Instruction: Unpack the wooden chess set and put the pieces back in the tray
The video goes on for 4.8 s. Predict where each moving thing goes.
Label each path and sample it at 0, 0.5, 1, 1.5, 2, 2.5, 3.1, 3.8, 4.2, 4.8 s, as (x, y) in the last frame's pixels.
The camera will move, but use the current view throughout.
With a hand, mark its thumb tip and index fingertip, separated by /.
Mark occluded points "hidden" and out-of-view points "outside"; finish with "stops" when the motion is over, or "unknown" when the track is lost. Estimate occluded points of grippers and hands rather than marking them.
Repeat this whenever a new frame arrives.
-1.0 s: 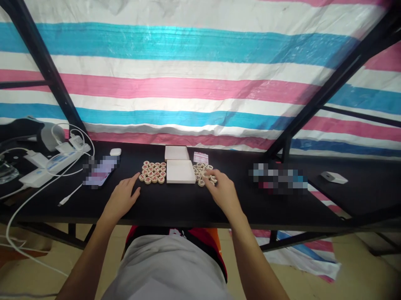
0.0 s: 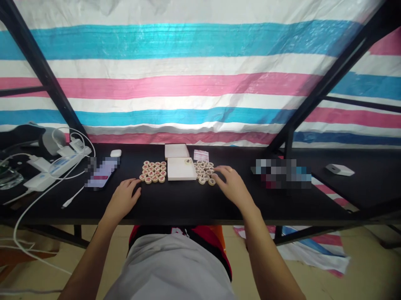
round wooden chess piece: (212, 182) (216, 184) (180, 161) stops
round wooden chess piece: hidden hidden hidden hidden hidden (215, 162) (179, 165) (176, 161) stops
right hand: (212, 174)/(210, 169) (216, 187)/(215, 187) (181, 163)/(180, 163) (183, 161)/(182, 159) (217, 161)/(215, 160) (215, 161)/(213, 162) (180, 165)/(181, 165) (174, 171)/(173, 173) (170, 173)/(167, 169) (169, 173)/(169, 168)

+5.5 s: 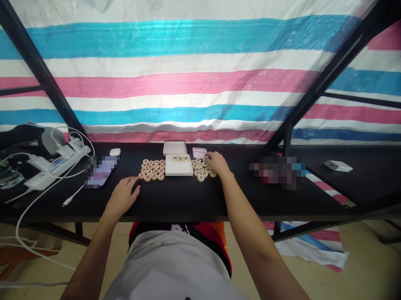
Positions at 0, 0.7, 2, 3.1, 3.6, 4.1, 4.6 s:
round wooden chess piece: (206, 157) (187, 158) (170, 158) stops
round wooden chess piece: hidden hidden (209, 154) (190, 159) (187, 162) stops
round wooden chess piece: hidden hidden hidden hidden hidden (209, 166) (184, 162)
right hand: (207, 158)/(205, 157) (187, 158)/(187, 158) (207, 153)/(205, 151) (191, 161)/(189, 160) (195, 157)/(191, 156) (213, 169)/(206, 164) (185, 164)/(183, 162)

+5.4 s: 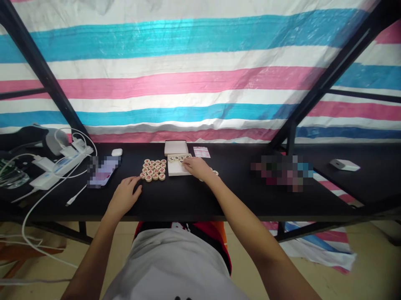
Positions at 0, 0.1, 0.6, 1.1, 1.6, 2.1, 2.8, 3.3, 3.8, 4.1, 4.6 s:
round wooden chess piece: hidden hidden hidden (205, 158) (196, 157) (179, 164) stops
round wooden chess piece: hidden hidden hidden hidden hidden hidden hidden hidden (199, 160) (204, 157) (173, 164)
right hand: (184, 163)/(182, 165) (191, 157)/(188, 158) (201, 160)/(197, 159) (205, 160)/(204, 159) (196, 159)/(194, 156) (178, 167)/(177, 166) (178, 166)/(178, 166) (200, 160)/(198, 161) (200, 158)/(198, 160) (203, 158)/(203, 157) (171, 169)/(172, 171)

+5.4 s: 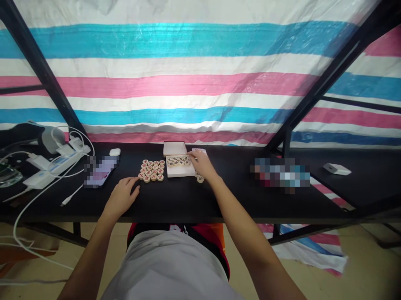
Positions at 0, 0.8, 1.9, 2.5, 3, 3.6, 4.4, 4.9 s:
round wooden chess piece: hidden (203, 164) (188, 166) stops
round wooden chess piece: hidden hidden (199, 167) (198, 164) (182, 165) (183, 167) stops
round wooden chess piece: hidden hidden hidden hidden hidden hidden (201, 166) (178, 168)
left hand: (138, 186)/(140, 178) (138, 186)/(140, 178) (138, 186)/(139, 178) (138, 184)/(141, 177) (175, 184)/(178, 175) (172, 186)/(174, 181) stops
right hand: (190, 157)/(186, 155) (202, 162)/(202, 162) (201, 166)/(197, 162) (197, 166)/(192, 163) (181, 169)/(181, 168) (186, 166)/(181, 167) (201, 168)/(199, 165) (176, 169)/(175, 169)

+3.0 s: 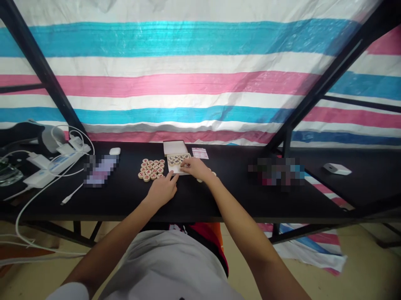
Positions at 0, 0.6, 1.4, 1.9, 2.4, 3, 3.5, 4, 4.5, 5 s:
round wooden chess piece: hidden hidden (201, 165) (178, 167) stops
round wooden chess piece: hidden hidden hidden (208, 170) (207, 169) (207, 168) (204, 164) (181, 170) stops
right hand: (181, 169)/(181, 168) (186, 166)/(181, 167) (200, 167)/(199, 164) (175, 169)/(175, 169) (188, 159)/(184, 158) (204, 169)/(207, 169) (203, 165)/(203, 164) (185, 175)/(180, 173) (180, 177)/(176, 176) (182, 173)/(177, 172)

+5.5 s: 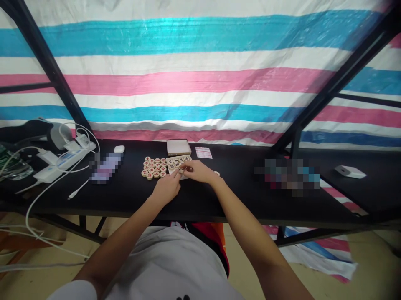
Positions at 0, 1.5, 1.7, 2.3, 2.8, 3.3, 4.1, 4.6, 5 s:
round wooden chess piece: (181, 169) (173, 170) stops
right hand: (184, 172)/(179, 170) (195, 160)/(188, 160) (197, 159)/(190, 158) (227, 179)/(215, 171) (216, 174)/(215, 171) stops

